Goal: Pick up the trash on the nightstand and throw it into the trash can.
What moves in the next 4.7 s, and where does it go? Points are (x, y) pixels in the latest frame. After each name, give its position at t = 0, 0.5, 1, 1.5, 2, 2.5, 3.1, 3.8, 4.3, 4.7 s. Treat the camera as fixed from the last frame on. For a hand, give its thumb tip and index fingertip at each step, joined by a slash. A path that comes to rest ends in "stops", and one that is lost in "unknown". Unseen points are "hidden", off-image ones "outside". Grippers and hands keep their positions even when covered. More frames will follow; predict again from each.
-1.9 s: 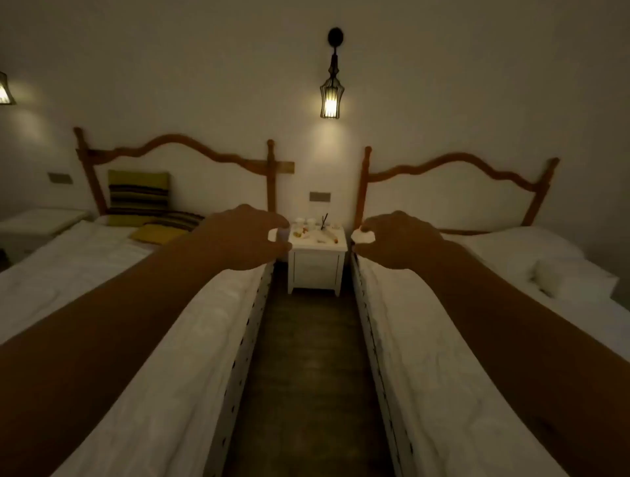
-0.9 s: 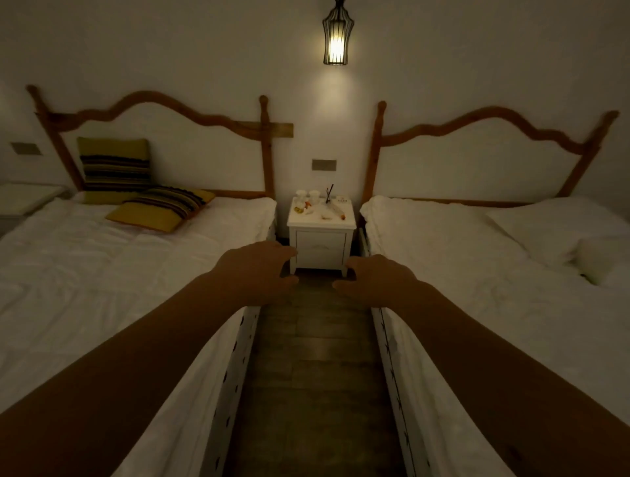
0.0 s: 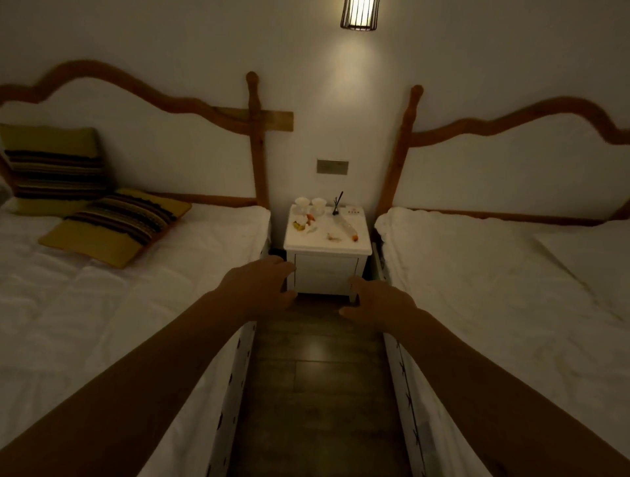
crumpled tissue and orange-yellow wrappers: (305, 223) (305, 223) (305, 223) (305, 223) (305, 223) (305, 223) (313, 220) (279, 202) (234, 258) (235, 460)
clear plastic wrapper: (346, 228) (346, 228) (346, 228) (346, 228) (346, 228) (346, 228) (332, 219) (293, 186) (236, 217) (207, 370)
left hand: (299, 291)/(294, 261) (320, 220)/(316, 205) (325, 198)/(320, 187) (319, 197)/(316, 189) (317, 214)/(314, 205) (315, 232)/(315, 220) (309, 223)/(314, 216) (281, 202)/(277, 188) (243, 261)/(229, 242) (257, 444)/(217, 458)
right hand: (337, 310)/(350, 277) (349, 232)/(354, 219) (351, 209)/(354, 206) (342, 204)/(346, 204) (342, 216)/(344, 215) (341, 230)/(340, 219) (337, 223)/(337, 212) (304, 191)/(295, 179) (254, 223)/(230, 206) (236, 358)/(188, 356)

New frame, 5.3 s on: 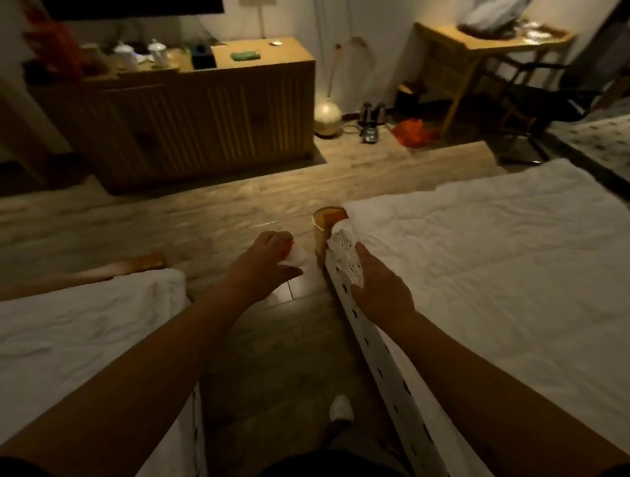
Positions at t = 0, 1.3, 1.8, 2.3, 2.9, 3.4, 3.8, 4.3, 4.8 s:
crumpled tissue and orange-yellow wrappers: (291, 253) (265, 120) (318, 129) (343, 182) (338, 236) stops
clear plastic wrapper: (345, 251) (289, 115) (334, 128) (350, 165) (342, 220) (340, 217) (340, 188) hidden hidden
left hand: (301, 271)/(290, 234) (263, 103)/(263, 91) (315, 105)/(320, 98) (340, 154)/(351, 151) (336, 212)/(346, 211) (337, 210)/(348, 209) (340, 179)/(353, 178) (345, 130)/(364, 131) (320, 134)/(343, 132)
right hand: (353, 281)/(362, 241) (284, 125)/(296, 104) (326, 130)/(340, 116) (341, 163)/(354, 159) (335, 215)/(348, 221) (335, 213)/(344, 221) (338, 185)/(347, 190) (337, 141)/(354, 153) (306, 150)/(315, 172)

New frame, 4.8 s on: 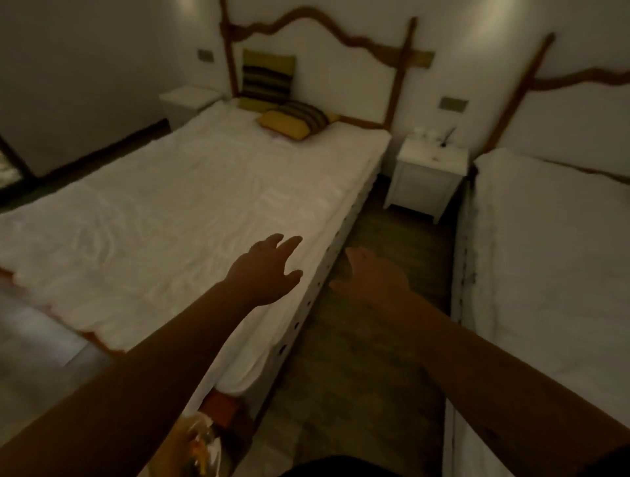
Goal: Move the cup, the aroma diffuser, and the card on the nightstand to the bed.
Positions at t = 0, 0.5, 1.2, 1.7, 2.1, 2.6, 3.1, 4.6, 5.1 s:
white cup: (418, 133) (418, 133) (418, 133) (418, 133) (418, 133) (418, 133) (418, 133) (389, 122) (347, 136)
white cup: (432, 136) (432, 136) (432, 136) (432, 136) (432, 136) (432, 136) (432, 136) (399, 124) (354, 133)
left hand: (302, 270)/(297, 232) (421, 215)/(419, 182) (419, 134)/(420, 113) (443, 111)/(439, 97) (436, 100)/(435, 91) (432, 95)/(429, 90) (430, 115)/(427, 111) (393, 128)/(389, 123) (351, 142)/(342, 137)
right hand: (326, 279)/(345, 248) (436, 230)/(460, 207) (436, 150)/(455, 137) (451, 116)/(464, 109) (443, 110)/(452, 102) (439, 104)/(446, 102) (431, 121)/(436, 120) (399, 131)/(395, 124) (354, 143)/(346, 136)

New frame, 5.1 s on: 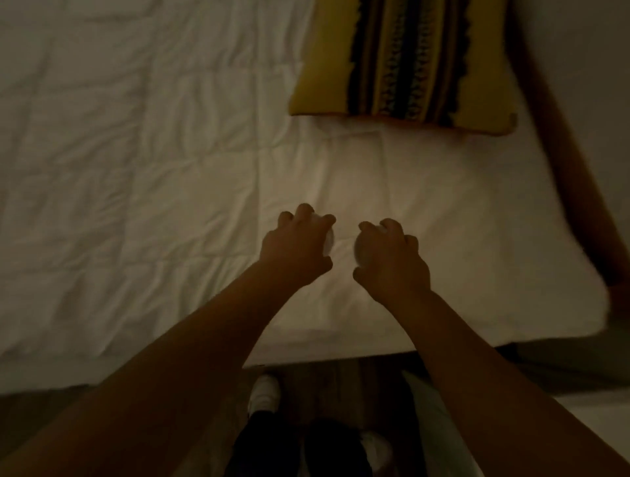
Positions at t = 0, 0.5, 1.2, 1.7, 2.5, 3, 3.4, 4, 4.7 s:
white cup: (317, 239) (196, 243) (194, 241) (183, 244) stops
white cup: (370, 249) (248, 240) (253, 240) (232, 234) stops
aroma diffuser with white rose and black reeds: outside outside outside outside outside outside outside outside (371, 258)
small white printed card: outside outside outside outside outside outside outside outside (427, 267)
left hand: (331, 259)/(332, 218) (206, 260)/(202, 222) (217, 262)/(206, 218) (304, 256)/(302, 213) outside outside outside outside (380, 267)/(374, 252)
right hand: (354, 268)/(361, 225) (223, 259)/(225, 223) (218, 266)/(227, 213) (298, 270)/(326, 223) outside outside outside outside (432, 270)/(427, 267)

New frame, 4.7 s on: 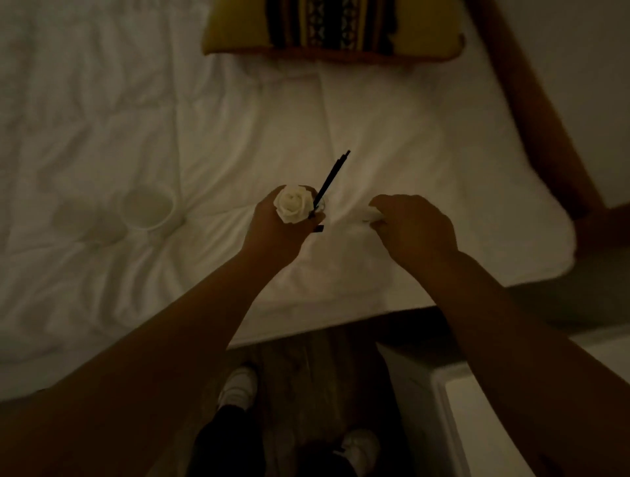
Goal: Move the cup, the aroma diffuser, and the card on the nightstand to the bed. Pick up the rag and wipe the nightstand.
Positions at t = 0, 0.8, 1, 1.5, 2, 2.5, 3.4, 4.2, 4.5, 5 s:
aroma diffuser with white rose and black reeds: (305, 209) (220, 202) (218, 200) (181, 202) hidden hidden hidden hidden hidden hidden
small white printed card: (372, 214) (278, 200) (278, 199) (249, 200) hidden hidden hidden hidden hidden hidden
left hand: (316, 219)/(308, 203) (237, 203)/(233, 195) (237, 211)/(228, 186) (167, 244)/(130, 199) unknown
right hand: (377, 217)/(373, 215) (287, 197)/(288, 198) (284, 203)/(283, 187) (254, 227)/(254, 179) unknown

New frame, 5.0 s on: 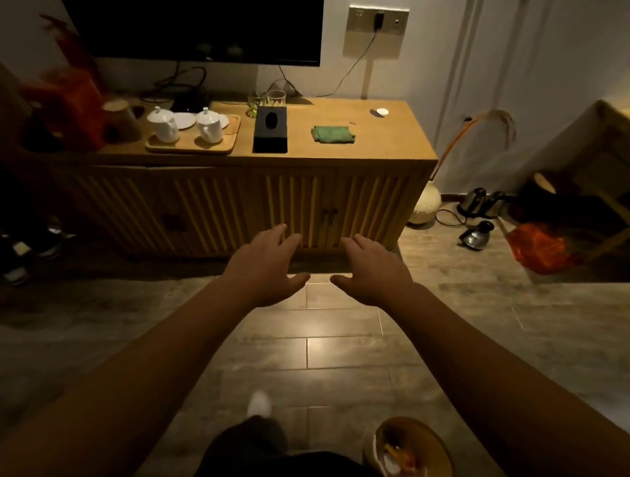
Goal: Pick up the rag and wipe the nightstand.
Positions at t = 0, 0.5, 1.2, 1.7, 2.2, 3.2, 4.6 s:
green rag: (333, 134) (333, 134) (333, 134) (332, 134) (334, 128) (403, 158) hidden
left hand: (309, 274)/(299, 232) (309, 163)/(308, 140) (329, 123)/(324, 117) (326, 132)/(325, 127) (327, 127)/(326, 127) (407, 140)/(420, 140) unknown
right hand: (329, 276)/(342, 237) (325, 169)/(334, 148) (339, 126)/(342, 123) (338, 134)/(337, 126) (341, 131)/(344, 128) (415, 163)/(417, 163) unknown

